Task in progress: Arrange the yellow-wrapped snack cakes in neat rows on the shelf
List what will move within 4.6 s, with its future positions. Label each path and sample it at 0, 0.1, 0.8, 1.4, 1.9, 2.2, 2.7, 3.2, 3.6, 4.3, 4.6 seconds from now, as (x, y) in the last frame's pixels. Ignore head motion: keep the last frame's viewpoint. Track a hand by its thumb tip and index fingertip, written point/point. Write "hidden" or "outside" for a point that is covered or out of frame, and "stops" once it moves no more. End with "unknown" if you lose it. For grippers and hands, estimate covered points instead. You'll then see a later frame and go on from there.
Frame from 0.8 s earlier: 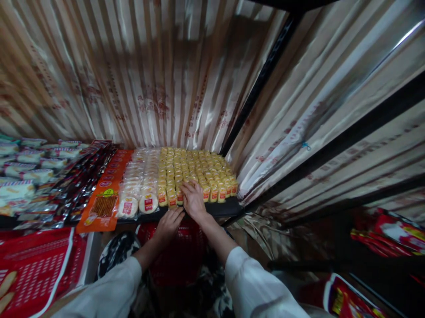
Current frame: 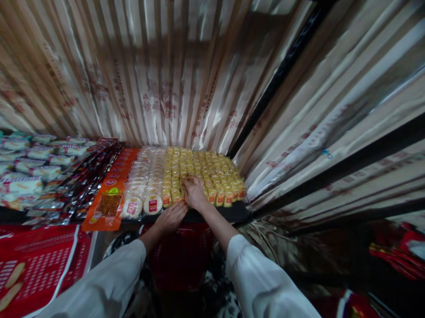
right hand: (186, 189)/(181, 178) (186, 188)/(181, 178) (183, 182)/(179, 176) (184, 176)/(179, 169) (187, 172)/(183, 163) (186, 172)/(182, 162) (187, 168)/(181, 161) (186, 163)/(183, 156) (186, 163)/(183, 155) (189, 158)/(187, 152) (188, 158)/(185, 151)

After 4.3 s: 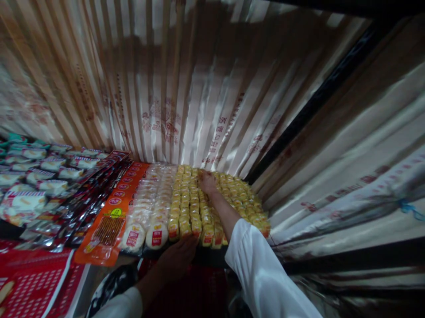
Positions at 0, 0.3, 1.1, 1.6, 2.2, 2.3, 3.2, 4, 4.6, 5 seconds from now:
row of yellow-wrapped snack cakes: (205, 207) (205, 207) (205, 207) (205, 207) (204, 200) (206, 203) (207, 198) (207, 204) stops

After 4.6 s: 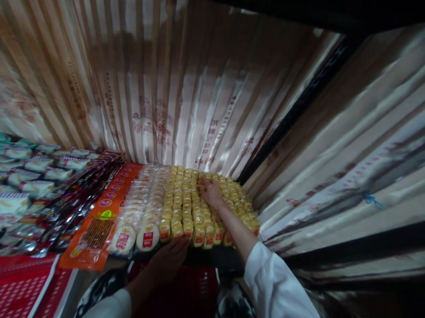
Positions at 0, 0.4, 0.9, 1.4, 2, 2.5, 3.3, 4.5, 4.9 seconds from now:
left hand: (181, 261)/(189, 247) (181, 261)/(188, 247) (181, 261)/(189, 247) (182, 262)/(187, 250) (182, 262)/(188, 250) (182, 262)/(187, 252) (181, 262)/(186, 254) (177, 257)/(185, 248) (175, 255)/(181, 248)
right hand: (205, 191)/(199, 177) (202, 193)/(196, 182) (201, 199)/(197, 186) (202, 205)/(197, 191) (206, 211)/(200, 194) (210, 219)/(205, 200) (211, 232)/(204, 211) (198, 261)/(191, 242) (192, 261)/(184, 241)

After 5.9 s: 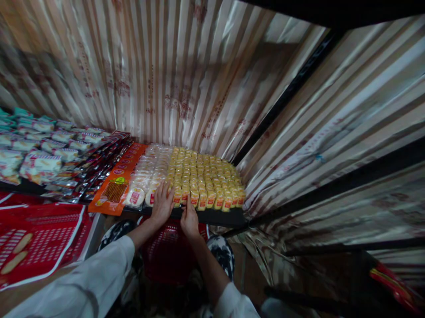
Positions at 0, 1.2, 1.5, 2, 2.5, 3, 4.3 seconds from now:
left hand: (172, 202)/(175, 189) (169, 200)/(170, 189) (171, 201)/(172, 190) (171, 205)/(174, 194) (186, 222)/(193, 216) (188, 219)/(195, 209) (200, 222)/(204, 214)
right hand: (186, 212)/(189, 195) (182, 215)/(175, 201) (182, 216)/(176, 201) (191, 217)/(190, 200) (199, 216)/(196, 199) (203, 216)/(202, 201) (207, 187)/(203, 175)

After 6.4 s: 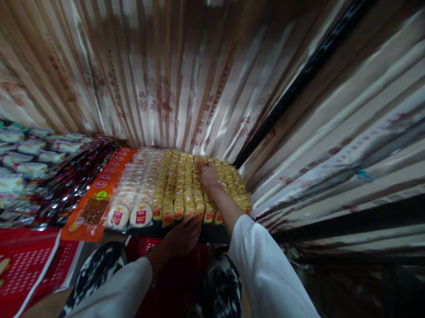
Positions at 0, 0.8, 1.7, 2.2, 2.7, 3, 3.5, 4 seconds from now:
left hand: (197, 241)/(201, 231) (198, 241)/(202, 231) (199, 242)/(203, 231) (199, 242)/(203, 230) (199, 242)/(203, 230) (199, 243)/(203, 231) (196, 241)/(201, 231) (206, 245)/(212, 236)
right hand: (201, 171)/(197, 166) (199, 169)/(196, 163) (199, 161)/(198, 153) (197, 162)/(196, 154) (198, 160)/(196, 153) (201, 160)/(198, 151) (226, 216)/(221, 208) (221, 235)/(214, 216)

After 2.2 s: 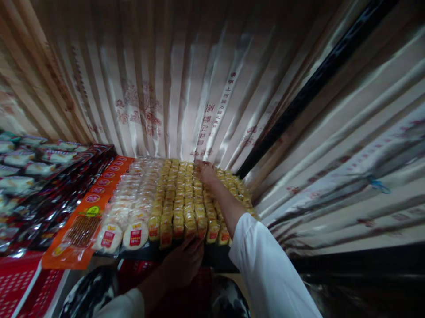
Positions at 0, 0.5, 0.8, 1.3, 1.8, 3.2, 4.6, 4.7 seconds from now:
left hand: (201, 268)/(205, 253) (201, 268)/(205, 252) (201, 269)/(205, 253) (197, 267)/(203, 253) (208, 272)/(215, 259) (221, 265)/(224, 247) stops
right hand: (198, 173)/(196, 164) (198, 171)/(196, 163) (202, 171)/(199, 161) (232, 239)/(225, 227) (225, 259)/(218, 235) (225, 213)/(215, 198) (224, 195)/(217, 187) (223, 193)/(217, 185)

